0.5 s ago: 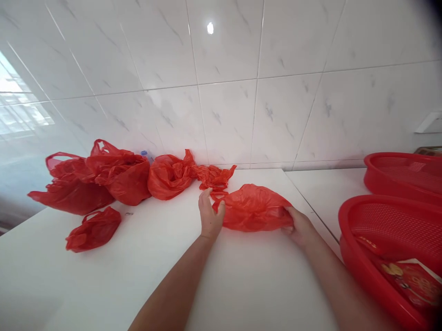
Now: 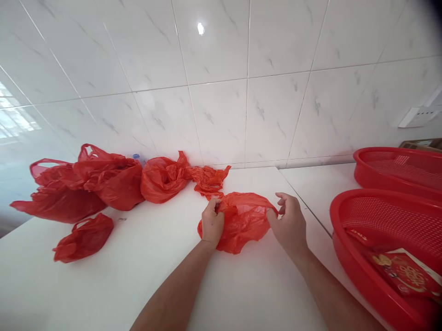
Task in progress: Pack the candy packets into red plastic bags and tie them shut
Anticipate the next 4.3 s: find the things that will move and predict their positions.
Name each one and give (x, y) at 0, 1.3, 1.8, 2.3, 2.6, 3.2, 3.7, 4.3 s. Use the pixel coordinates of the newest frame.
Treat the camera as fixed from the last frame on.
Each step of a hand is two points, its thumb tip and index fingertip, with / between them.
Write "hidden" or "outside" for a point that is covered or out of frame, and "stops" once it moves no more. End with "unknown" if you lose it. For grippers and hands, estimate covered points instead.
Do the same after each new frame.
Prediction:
red plastic bag: (238, 221) (255, 214) (253, 217) (250, 220) (258, 225) (251, 221) (247, 219) (246, 223)
left hand: (218, 216)/(224, 205) (219, 199)/(221, 200) (257, 218)/(251, 223) (231, 228)/(226, 221) (256, 223)/(260, 219) (242, 226)/(242, 208) (239, 209)/(241, 193) (246, 258)/(247, 239)

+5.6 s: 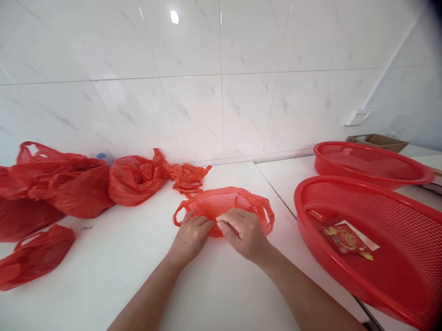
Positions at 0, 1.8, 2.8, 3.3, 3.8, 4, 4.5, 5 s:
red plastic bag: (224, 207) (228, 220) (231, 226) (231, 226) (231, 226) (230, 226) (229, 226) (233, 228)
large red and gold candy packet: (349, 239) hidden (223, 212) stops
small red candy packet: (316, 215) hidden hidden hidden (318, 186) (298, 195) (264, 212) (234, 226)
left hand: (206, 227)/(213, 229) (179, 209)/(178, 204) (183, 211)/(184, 205) (185, 211)/(185, 206) (184, 211)/(185, 206) (183, 212)/(185, 207) (184, 212)/(185, 206) (188, 211)/(187, 206)

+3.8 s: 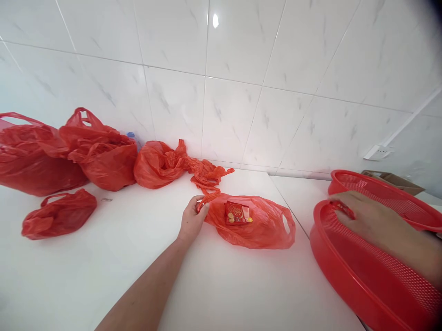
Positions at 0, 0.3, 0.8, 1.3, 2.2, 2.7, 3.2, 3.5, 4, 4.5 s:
red plastic bag: (251, 228) (251, 228) (250, 227) (251, 231) (254, 228) (236, 221) (252, 198) (249, 208) (260, 208) (246, 203)
small red candy packet: (343, 209) (320, 214) (283, 222) (250, 229) (250, 229) (244, 228) hidden hidden hidden hidden
left hand: (208, 204)/(208, 199) (208, 204)/(207, 200) (208, 205)/(208, 200) (212, 205)/(209, 200) (211, 206)/(208, 199) (210, 214)/(208, 197) (220, 169)/(209, 153) (214, 170)/(208, 162) (219, 159)/(214, 152) (225, 203)/(217, 192)
right hand: (341, 206)/(333, 205) (288, 247)/(270, 237) (271, 254)/(263, 237) (357, 308)/(356, 273) (303, 257)/(308, 232) (260, 210)/(259, 206) (284, 205)/(279, 209) (288, 208)/(284, 208) (305, 201)/(295, 195) (279, 211)/(266, 196)

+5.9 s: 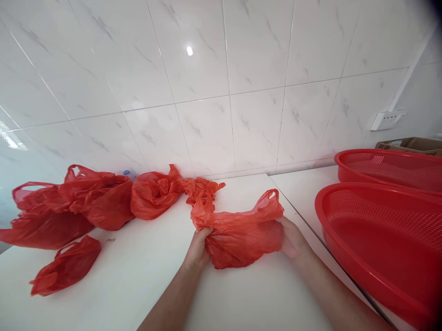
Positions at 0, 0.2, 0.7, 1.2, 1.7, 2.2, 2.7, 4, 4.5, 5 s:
red plastic bag: (240, 237) (241, 241) (245, 252) (243, 261) (232, 246) (249, 261) (245, 267) (247, 269) (254, 270) (252, 247)
left hand: (213, 227)/(212, 223) (215, 230)/(214, 225) (221, 231)/(222, 230) (220, 232)/(217, 242) (209, 224)/(205, 236) (226, 230)/(224, 243) unknown
right hand: (272, 212)/(265, 213) (273, 219)/(257, 213) (270, 215)/(272, 218) (258, 227)/(265, 235) (275, 211)/(266, 208) (262, 221)/(261, 222) (253, 230)/(241, 240) (249, 231)/(242, 234) (251, 240)/(247, 236) (271, 216)/(271, 214)

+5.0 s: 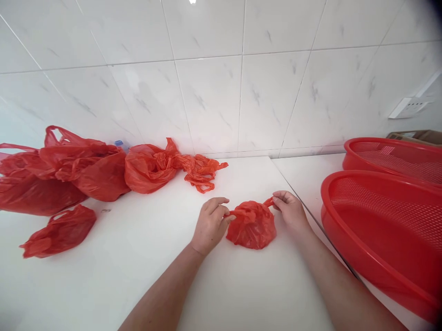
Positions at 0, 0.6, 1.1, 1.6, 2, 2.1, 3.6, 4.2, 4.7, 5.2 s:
red plastic bag: (251, 225) (256, 211) (237, 225) (126, 196) (100, 221) stops
red plastic bag: (202, 173) (202, 173) (202, 173) (202, 173) (202, 173) (202, 173) (242, 190) (244, 201) (257, 212) (242, 201)
left hand: (231, 214)/(228, 218) (223, 210)/(218, 205) (236, 229)/(243, 212) (134, 201)/(120, 194) (189, 198)/(184, 184) (205, 201)/(202, 183) (230, 206)/(228, 207) (209, 200)/(206, 194) (239, 218)/(238, 219) (210, 199)/(208, 194)
right hand: (273, 198)/(273, 195) (285, 195)/(283, 193) (250, 208)/(246, 206) (249, 210)/(247, 208) (245, 213)/(243, 212) (242, 214)/(241, 216) (240, 213)/(238, 201) (277, 189)/(270, 197) unknown

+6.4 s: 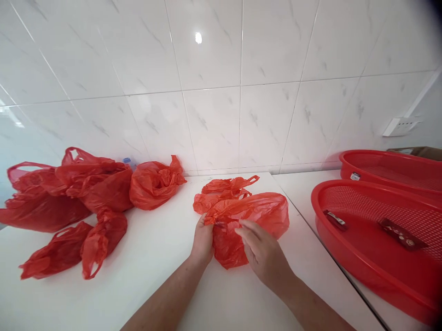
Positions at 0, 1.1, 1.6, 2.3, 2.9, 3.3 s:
red plastic bag: (249, 223) (248, 244) (246, 238) (240, 236) (244, 239) (244, 239)
dark red candy packet: (402, 234) (402, 234) (402, 234) (402, 234) (360, 218) (347, 213)
left hand: (218, 216)/(219, 214) (235, 259)/(235, 226) (219, 222)/(218, 209) (211, 213)/(205, 207) (212, 215)/(210, 216) (212, 215)/(211, 215)
right hand: (252, 239)/(239, 227) (261, 231)/(260, 222) (264, 223)/(259, 221) (269, 226)/(262, 214) unknown

